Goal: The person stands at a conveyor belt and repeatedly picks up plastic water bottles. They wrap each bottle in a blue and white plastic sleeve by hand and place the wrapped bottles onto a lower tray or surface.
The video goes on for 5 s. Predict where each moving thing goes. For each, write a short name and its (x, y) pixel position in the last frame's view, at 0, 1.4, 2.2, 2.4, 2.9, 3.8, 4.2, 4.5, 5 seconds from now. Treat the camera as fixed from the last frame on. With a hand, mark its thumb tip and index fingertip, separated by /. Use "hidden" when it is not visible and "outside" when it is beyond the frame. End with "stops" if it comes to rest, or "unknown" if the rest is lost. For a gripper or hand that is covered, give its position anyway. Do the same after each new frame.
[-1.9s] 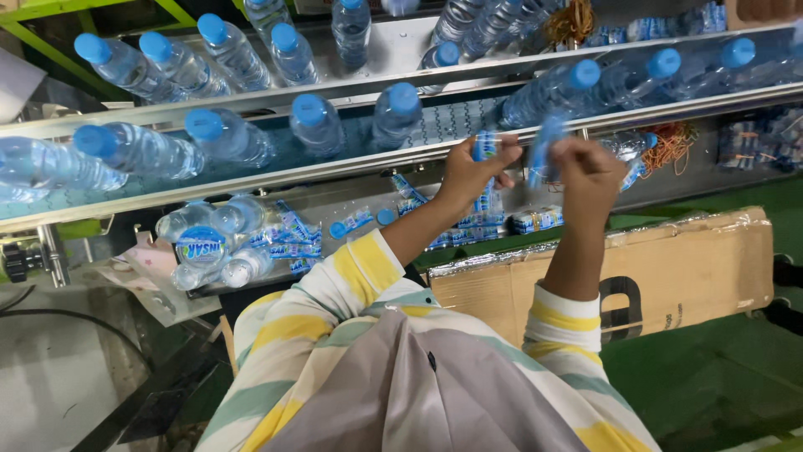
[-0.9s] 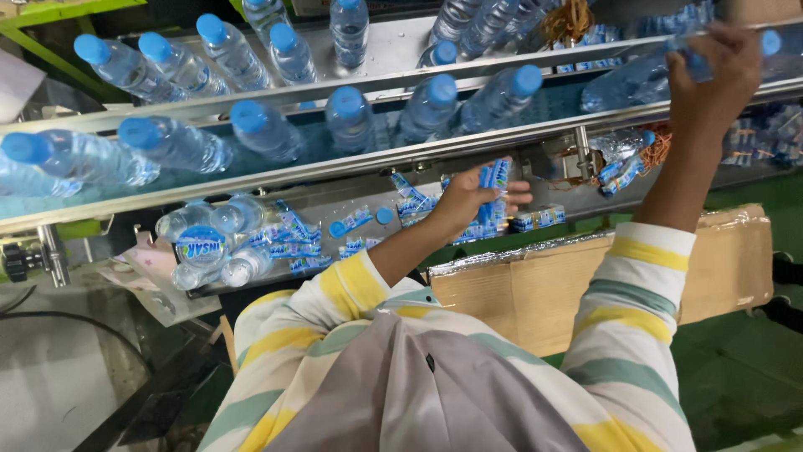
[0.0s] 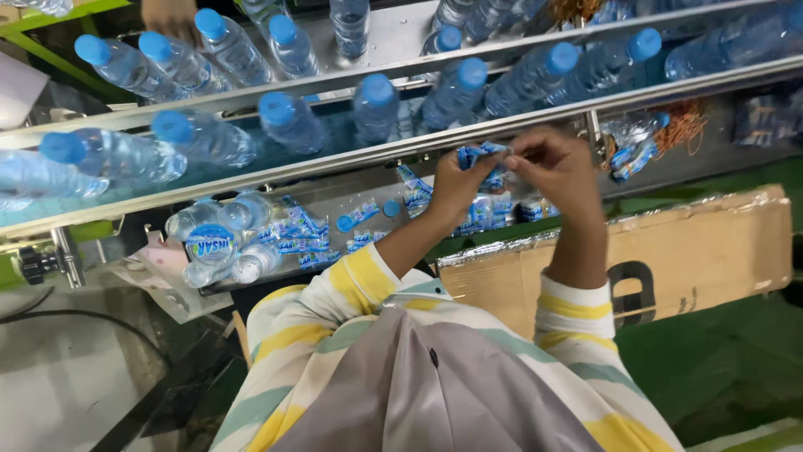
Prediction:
bundle of blue and white plastic sleeves: (474, 161) (443, 213) (426, 251) (407, 251) (467, 218) (461, 198) (466, 188) (446, 209) (440, 176)
blue and white plastic sleeve: hidden (471, 212) (533, 116) hidden hidden hidden hidden hidden hidden
blue and white plastic sleeve: hidden hidden hidden hidden hidden hidden (520, 137) (505, 85) hidden
left hand: (505, 150)/(493, 159) (463, 201)/(458, 212) (448, 238)/(455, 227) (428, 220)/(428, 240) (491, 204)/(481, 211) (473, 184)/(482, 182) (489, 154)/(499, 163) (445, 173)/(466, 172) (450, 182)/(456, 141)
right hand: (504, 164)/(515, 148) (484, 203)/(487, 198) (505, 112)/(556, 75) (552, 72)/(640, 39) (476, 219)/(489, 212) (539, 86)/(645, 49) (536, 132)/(545, 140) (489, 70)/(497, 69) (458, 221)/(466, 198)

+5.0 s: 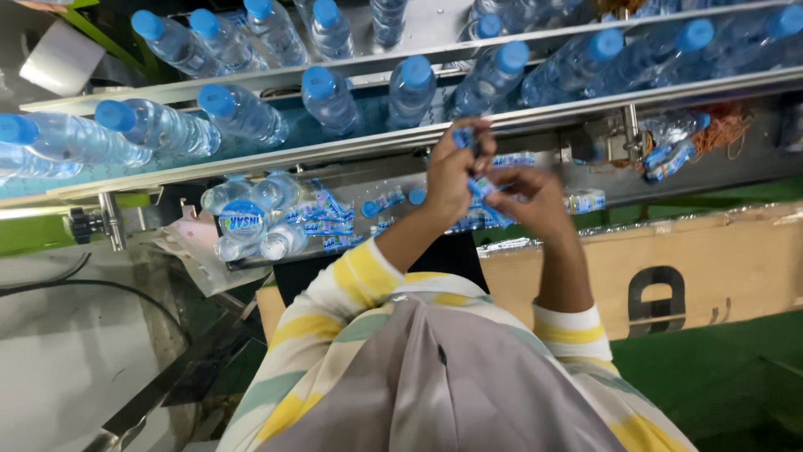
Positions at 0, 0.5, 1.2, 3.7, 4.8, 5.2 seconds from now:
bundle of blue and white plastic sleeves: (469, 157) (499, 154) (526, 163) hidden (491, 149) (491, 138)
blue and white plastic sleeve: (484, 192) (512, 149) (656, 66) hidden hidden hidden
left hand: (479, 163)/(488, 121) (502, 143)/(495, 136) (539, 143)/(553, 150) (434, 210)/(423, 203) (511, 152)/(517, 143) (519, 146)/(509, 145)
right hand: (484, 203)/(493, 181) (514, 165)/(524, 157) (615, 61)/outside (708, 66)/(687, 86) (501, 184)/(512, 179) (536, 149)/(543, 154)

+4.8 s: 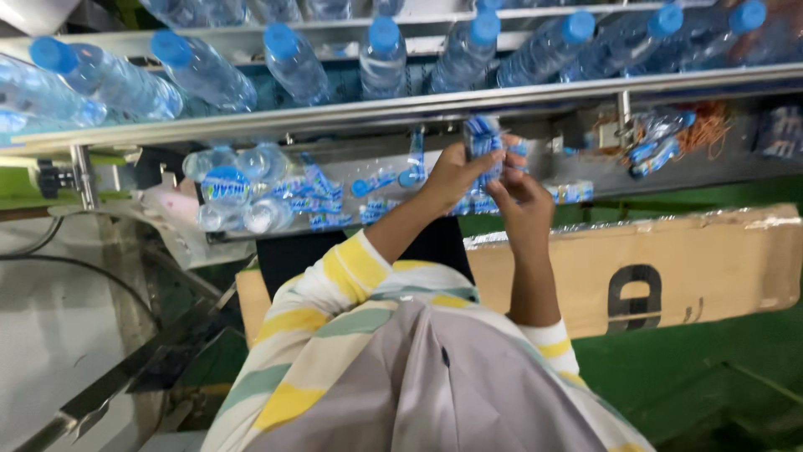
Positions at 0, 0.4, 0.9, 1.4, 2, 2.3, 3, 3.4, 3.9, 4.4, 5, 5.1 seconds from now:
bundle of blue and white plastic sleeves: (484, 148) (485, 138) (487, 137) (488, 123) (477, 142) (478, 136) (470, 127) (485, 126) (477, 139) (495, 124) stops
blue and white plastic sleeve: hidden (523, 144) (590, 36) hidden hidden hidden hidden hidden hidden hidden hidden hidden
blue and white plastic sleeve: hidden hidden hidden (515, 117) (572, 38) (585, 51) hidden hidden hidden hidden hidden hidden
blue and white plastic sleeve: hidden hidden hidden hidden hidden hidden (507, 117) (567, 54) (614, 25) (656, 50) hidden hidden
blue and white plastic sleeve: hidden hidden hidden hidden hidden hidden hidden hidden hidden hidden (522, 130) (539, 109)
left hand: (505, 153)/(511, 144) (512, 148)/(502, 147) (506, 131)/(518, 123) (514, 114)/(504, 127) (495, 129)/(504, 145) (497, 136)/(506, 124) (502, 117)/(489, 134) (511, 126)/(498, 147) (501, 126)/(501, 148) (521, 120)/(524, 113) (529, 116)/(514, 133) (519, 109)/(512, 135)
right hand: (492, 185)/(503, 181) (529, 152)/(536, 157) (568, 28)/(595, 5) (532, 123)/(544, 117) (553, 41)/(558, 37) (544, 51)/outside (517, 100)/(524, 101) (563, 73)/(564, 77) (607, 11)/(610, 17) (620, 41)/outside (528, 130)/(540, 133) (555, 91)/(556, 103)

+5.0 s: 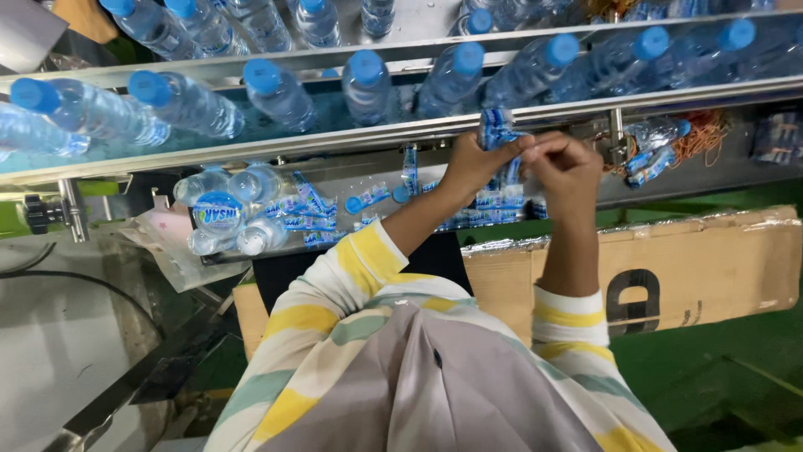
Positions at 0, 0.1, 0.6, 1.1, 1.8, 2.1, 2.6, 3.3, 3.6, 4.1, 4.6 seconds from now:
bundle of blue and white plastic sleeves: (498, 141) (492, 143) (465, 162) (455, 139) (438, 142) (442, 131) (438, 149) (447, 138) (432, 150) (436, 138) (440, 152)
blue and white plastic sleeve: (517, 148) (533, 130) (549, 63) hidden hidden hidden hidden hidden hidden hidden hidden
blue and white plastic sleeve: hidden hidden hidden (478, 146) (509, 70) hidden hidden hidden hidden hidden hidden
blue and white plastic sleeve: hidden hidden hidden hidden hidden (478, 140) (532, 67) hidden hidden hidden hidden
blue and white plastic sleeve: hidden hidden hidden hidden hidden hidden hidden (472, 141) (487, 56) hidden hidden
left hand: (524, 134)/(509, 149) (513, 128)/(507, 152) (474, 170)/(489, 167) (482, 139)/(471, 153) (461, 138)/(467, 134) (468, 130)/(455, 144) (451, 150)/(467, 146) (467, 142)/(464, 150) (444, 144)/(457, 151) (466, 136)/(457, 141) (461, 150)/(464, 159)
right hand: (522, 148)/(536, 151) (549, 113)/(550, 124) (518, 57)/(564, 28) (490, 145)/(499, 142) (477, 88)/(542, 6) (495, 137)/(507, 134) (508, 72)/(558, 23) (482, 151)/(494, 151) (482, 55)/(488, 57) (474, 128)/(511, 107) (505, 48)/(511, 36)

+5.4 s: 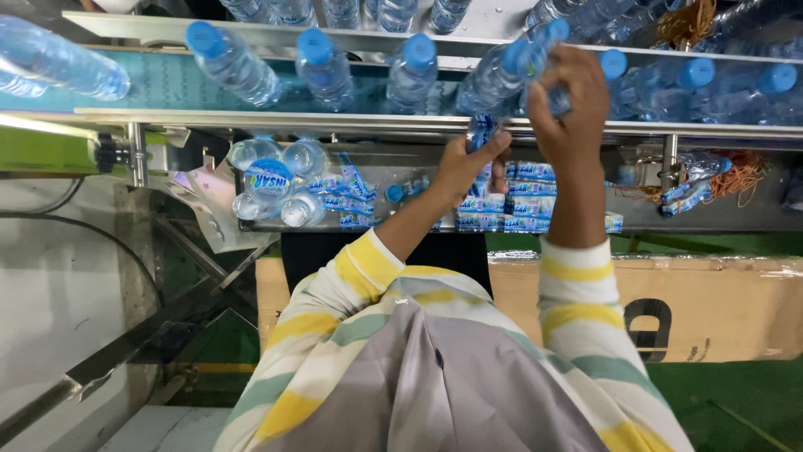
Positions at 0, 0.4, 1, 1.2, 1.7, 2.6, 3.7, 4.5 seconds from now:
bundle of blue and white plastic sleeves: (481, 148) (474, 145) (483, 149) (473, 146) (484, 139) (498, 147) (497, 151) (505, 144)
blue and white plastic sleeve: (537, 63) (551, 76) hidden hidden hidden hidden hidden hidden
blue and white plastic sleeve: hidden hidden (566, 62) (570, 81) hidden hidden hidden hidden
left hand: (508, 137)/(503, 156) (496, 140)/(504, 130) (503, 136)/(506, 162) (492, 151)/(504, 146) (513, 138)/(505, 150) (526, 149)/(510, 160) (517, 148)/(531, 140) (536, 147)/(502, 161)
right hand: (540, 82)/(546, 88) (521, 82)/(582, 34) (549, 62)/(558, 57) (539, 76)/(611, 26) (528, 154)/(538, 140) (538, 149)/(557, 135) (643, 81)/(779, 42) (684, 110)/(749, 96)

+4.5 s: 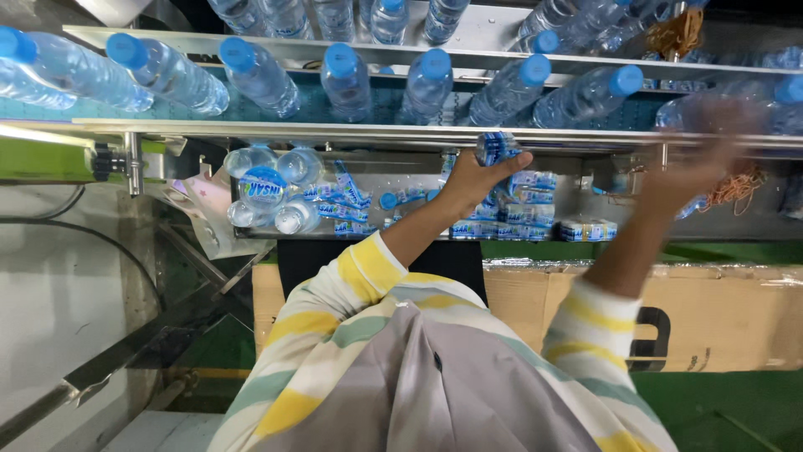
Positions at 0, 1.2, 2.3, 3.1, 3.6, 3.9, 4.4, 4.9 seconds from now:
bundle of blue and white plastic sleeves: (496, 153) (476, 152) (504, 159) (520, 154) (520, 161) (527, 149) (529, 154) (519, 167)
blue and white plastic sleeve: hidden hidden hidden (555, 165) (633, 83) hidden hidden hidden
blue and white plastic sleeve: hidden hidden hidden hidden hidden hidden (555, 152) (633, 87)
left hand: (526, 157)/(494, 170) (503, 150)/(488, 163) (526, 161)/(536, 152) (536, 156)/(529, 163) (530, 165)/(545, 172) (552, 152)/(550, 153) (543, 158)/(532, 168) (537, 164)/(546, 167)

